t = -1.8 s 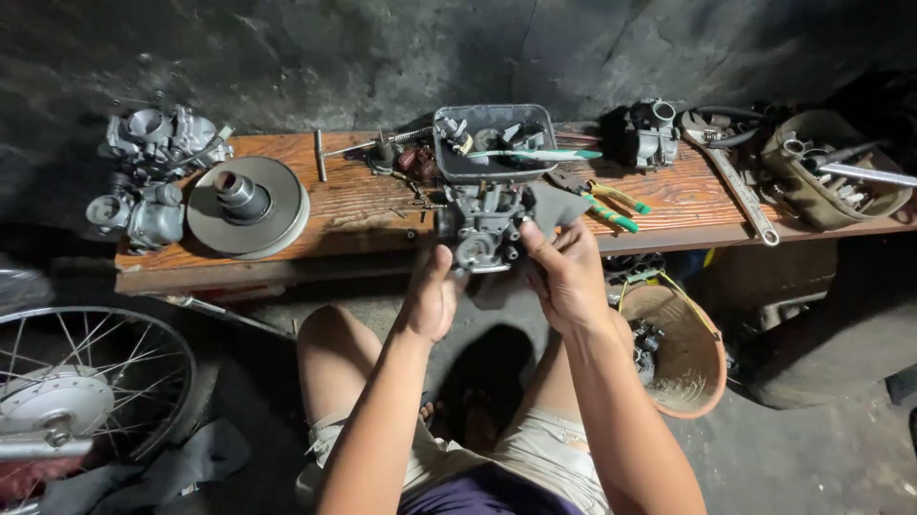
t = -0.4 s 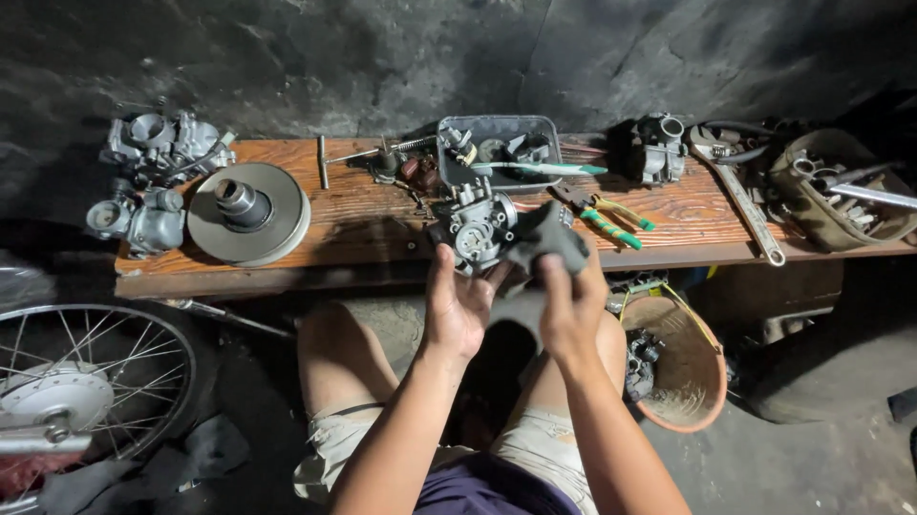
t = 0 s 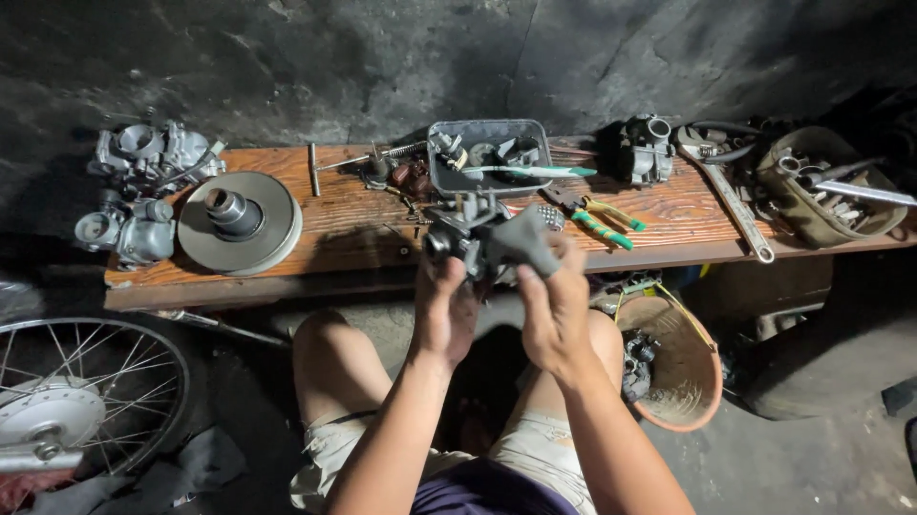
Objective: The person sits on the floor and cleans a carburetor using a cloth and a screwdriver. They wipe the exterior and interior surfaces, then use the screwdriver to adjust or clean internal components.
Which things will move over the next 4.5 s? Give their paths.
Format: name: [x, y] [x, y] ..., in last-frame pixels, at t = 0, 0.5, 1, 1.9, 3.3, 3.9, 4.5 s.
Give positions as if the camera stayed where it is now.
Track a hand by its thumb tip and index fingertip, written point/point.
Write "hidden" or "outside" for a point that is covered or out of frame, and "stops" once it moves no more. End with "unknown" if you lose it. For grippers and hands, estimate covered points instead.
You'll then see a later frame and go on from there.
gray metal carburetor body: [467, 237] [453, 236] [459, 238] [445, 237] [462, 239] [459, 235] [456, 247]
gray cloth: [521, 243] [553, 233] [497, 255] [592, 240] [496, 268] [515, 237] [565, 275]
left hand: [456, 250]/[443, 221] [479, 269]/[437, 232] [500, 288]/[446, 225] [497, 268]/[416, 196] [487, 293]/[444, 187] [464, 234]/[442, 201] [448, 253]/[414, 210]
right hand: [524, 268]/[504, 265] [568, 249]/[554, 257] [483, 288]/[495, 273] [575, 266]/[602, 247] [499, 255]/[507, 251] [520, 259]/[521, 233] [570, 255]/[563, 253]

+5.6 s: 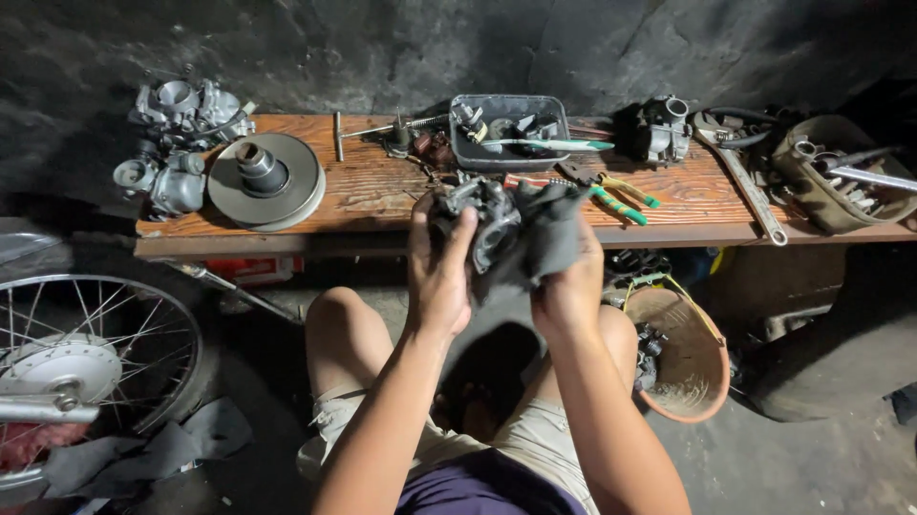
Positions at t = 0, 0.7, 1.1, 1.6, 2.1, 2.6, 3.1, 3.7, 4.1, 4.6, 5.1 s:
gray metal carburetor body: [473, 225] [467, 214] [470, 215] [487, 235] [493, 251] [471, 241] [477, 244] [494, 232] [497, 260] [527, 243] [554, 160]
gray cloth: [547, 233] [505, 268] [516, 295] [571, 223] [544, 244] [508, 262] [511, 266] [485, 238] [486, 237] [493, 225] [542, 173]
left hand: [477, 216]/[451, 194] [482, 211]/[446, 197] [476, 219]/[436, 199] [518, 264]/[467, 198] [521, 287]/[478, 219] [510, 267]/[457, 218] [502, 270]/[482, 217] [457, 245]/[444, 214] [463, 249]/[434, 235] [487, 221]/[480, 193] [536, 187]/[560, 149]
right hand: [521, 234]/[527, 217] [514, 268]/[505, 227] [537, 287]/[515, 262] [560, 245]/[558, 194] [556, 235]/[540, 204] [500, 271]/[491, 245] [503, 284]/[488, 254] [537, 279]/[546, 261] [521, 278]/[494, 246] [571, 218]/[557, 191] [597, 126]/[581, 124]

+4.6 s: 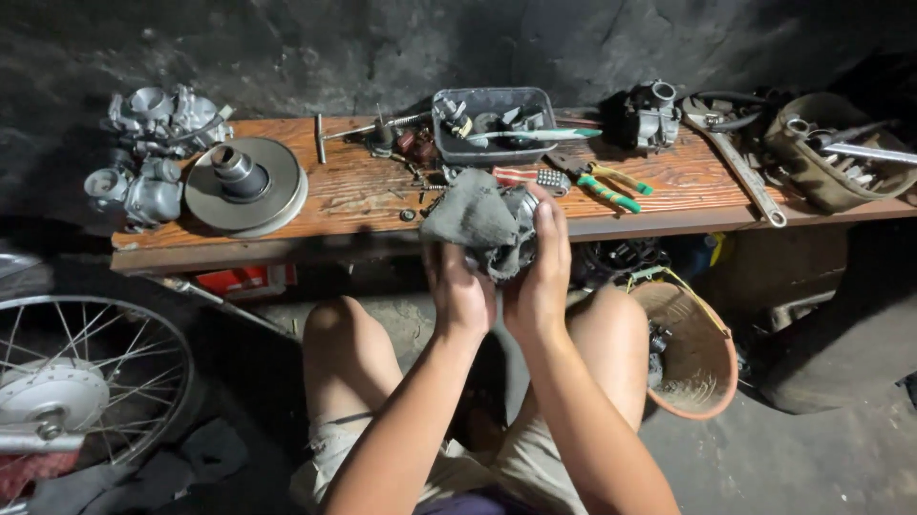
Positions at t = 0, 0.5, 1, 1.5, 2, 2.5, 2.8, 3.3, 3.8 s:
gray metal carburetor body: [507, 236] [531, 152] [547, 158] [560, 164] [547, 173] [555, 183] [551, 165] [558, 148] [549, 173]
gray cloth: [473, 220] [515, 163] [521, 169] [539, 162] [536, 202] [529, 158] [511, 152] [523, 145] [528, 125]
left hand: [466, 216]/[458, 189] [510, 178]/[529, 137] [541, 215]/[543, 206] [557, 184]/[552, 129] [525, 208]/[547, 189] [549, 171]/[532, 144] [538, 151]/[517, 134] [538, 170]/[556, 133] [562, 174]/[566, 128]
right hand: [548, 208]/[534, 182] [571, 115]/[556, 115] [598, 122]/[580, 128] [596, 128]/[574, 127] [591, 130]/[568, 131] [596, 129]/[571, 127] [610, 119]/[570, 100] [594, 130]/[578, 104] [578, 136]/[545, 113]

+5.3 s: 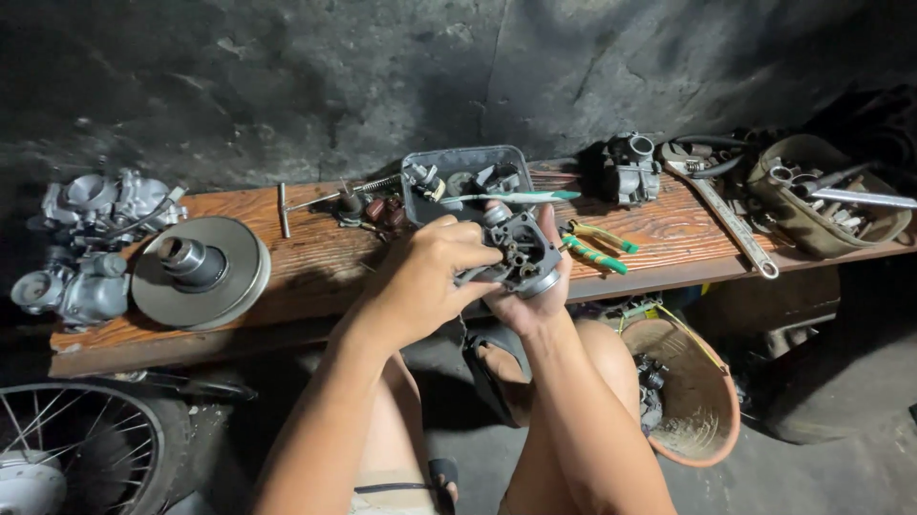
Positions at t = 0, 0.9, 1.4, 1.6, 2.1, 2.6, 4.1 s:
gray metal carburetor body: [521, 253] [520, 230] [513, 259] [504, 260] [517, 239] [522, 243] [538, 261]
gray cloth: [470, 275] [473, 280] [475, 284] [447, 249] [491, 244] [497, 259] [508, 292]
left hand: [495, 288]/[503, 273] [531, 266]/[503, 234] [517, 301]/[481, 284] [467, 229]/[454, 238] [534, 291]/[501, 256] [533, 292]/[535, 252] [509, 301]/[534, 288]
right hand: [557, 208]/[500, 202] [563, 202]/[516, 190] [554, 224]/[507, 209] [546, 232]/[508, 206] [567, 245]/[510, 187] [568, 234]/[516, 192] [599, 229]/[522, 199]

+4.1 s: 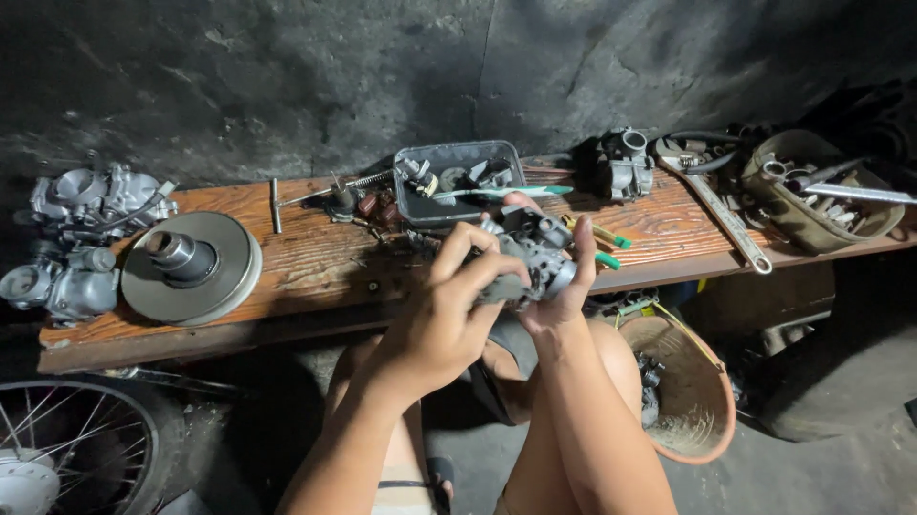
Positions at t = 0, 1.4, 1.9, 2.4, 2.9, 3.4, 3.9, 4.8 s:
gray metal carburetor body: [530, 257] [533, 250] [527, 242] [523, 227] [528, 232] [549, 228] [536, 243] [506, 245]
gray cloth: [499, 288] [490, 287] [500, 257] [490, 249] [479, 243] [498, 258] [478, 278] [423, 271]
left hand: [500, 296]/[524, 283] [509, 292]/[520, 275] [509, 286]/[517, 235] [492, 267]/[499, 244] [487, 253]/[484, 230] [507, 276]/[512, 254] [529, 299]/[526, 254] [448, 248]/[449, 229]
right hand: [591, 225]/[515, 196] [595, 224]/[530, 191] [574, 214]/[525, 188] [572, 205]/[533, 179] [585, 237]/[549, 194] [586, 229]/[571, 204] [491, 278]/[567, 226] [467, 266]/[540, 241]

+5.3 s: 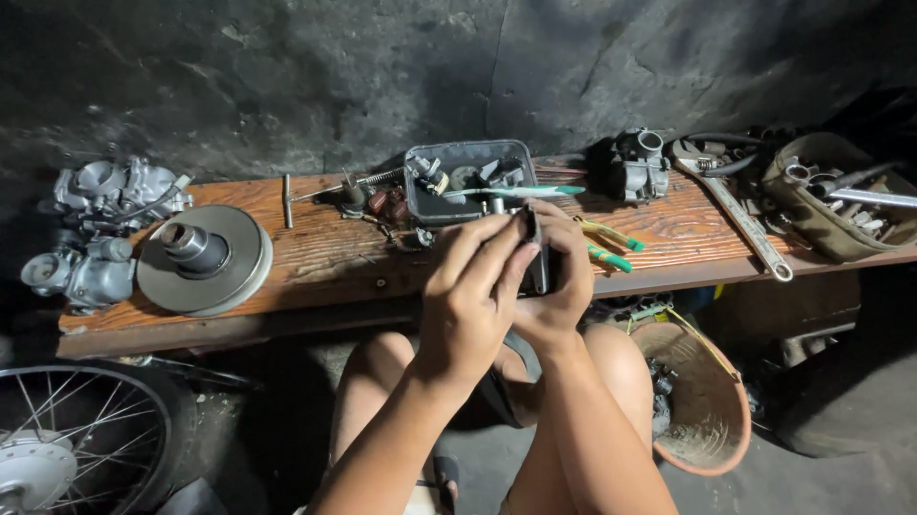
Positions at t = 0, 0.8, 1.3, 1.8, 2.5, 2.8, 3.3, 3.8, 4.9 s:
gray metal carburetor body: [524, 249] [506, 248] [510, 242] [530, 241] [515, 248] [515, 244] [490, 255] [491, 269] [452, 207]
gray cloth: hidden hidden [496, 276] [520, 301] [428, 271] [361, 210] [450, 237] [476, 259] [264, 162]
left hand: [539, 247]/[531, 220] [481, 245]/[481, 233] [531, 261]/[532, 261] [543, 276]/[530, 233] [432, 229]/[433, 216] [332, 191]/[318, 140] [465, 270]/[465, 225] [449, 259]/[486, 242] [299, 195]/[299, 162]
right hand: [476, 258]/[532, 243] [464, 261]/[548, 234] [513, 243]/[567, 211] [512, 255]/[570, 207] [481, 267]/[584, 214] [523, 247]/[551, 211] [468, 272]/[540, 226] [454, 282]/[526, 229] [491, 180]/[481, 159]

